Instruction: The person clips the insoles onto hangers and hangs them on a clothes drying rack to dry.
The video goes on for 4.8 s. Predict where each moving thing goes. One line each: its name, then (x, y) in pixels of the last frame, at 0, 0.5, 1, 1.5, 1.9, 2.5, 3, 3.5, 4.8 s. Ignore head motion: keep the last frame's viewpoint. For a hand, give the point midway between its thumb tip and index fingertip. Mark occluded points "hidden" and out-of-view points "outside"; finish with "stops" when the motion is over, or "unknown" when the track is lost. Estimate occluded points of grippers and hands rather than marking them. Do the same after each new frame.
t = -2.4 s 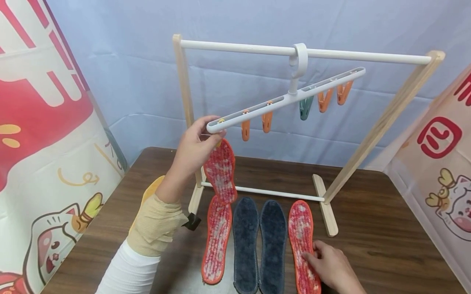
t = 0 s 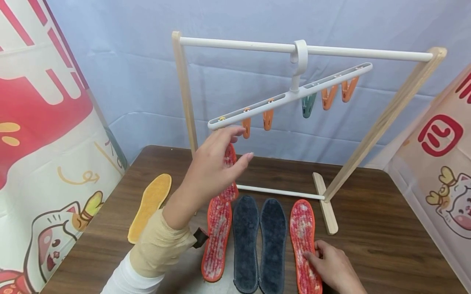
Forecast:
red and white patterned insole: (305, 246) (305, 247) (305, 247) (306, 247) (306, 247) (306, 247) (304, 245) (301, 243) (289, 233)
left hand: (253, 144) (251, 143) (253, 136) (254, 131) (255, 125) (252, 113) stops
right hand: (312, 254) (312, 253) (312, 253) (313, 255) (314, 255) (312, 253) (315, 255) (312, 251) (299, 240)

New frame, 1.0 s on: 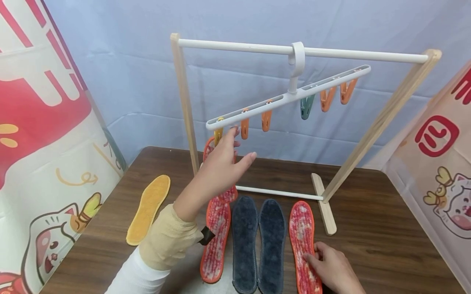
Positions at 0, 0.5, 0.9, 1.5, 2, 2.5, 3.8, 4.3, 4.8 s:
red and white patterned insole: (304, 247) (304, 248) (304, 248) (305, 247) (302, 245) (299, 243) (288, 234) (281, 229) (274, 224)
left hand: (252, 137) (252, 132) (253, 126) (250, 114) (252, 117) stops
right hand: (310, 253) (312, 255) (312, 255) (311, 254) (314, 255) (311, 252) (297, 240) (290, 235) (283, 231)

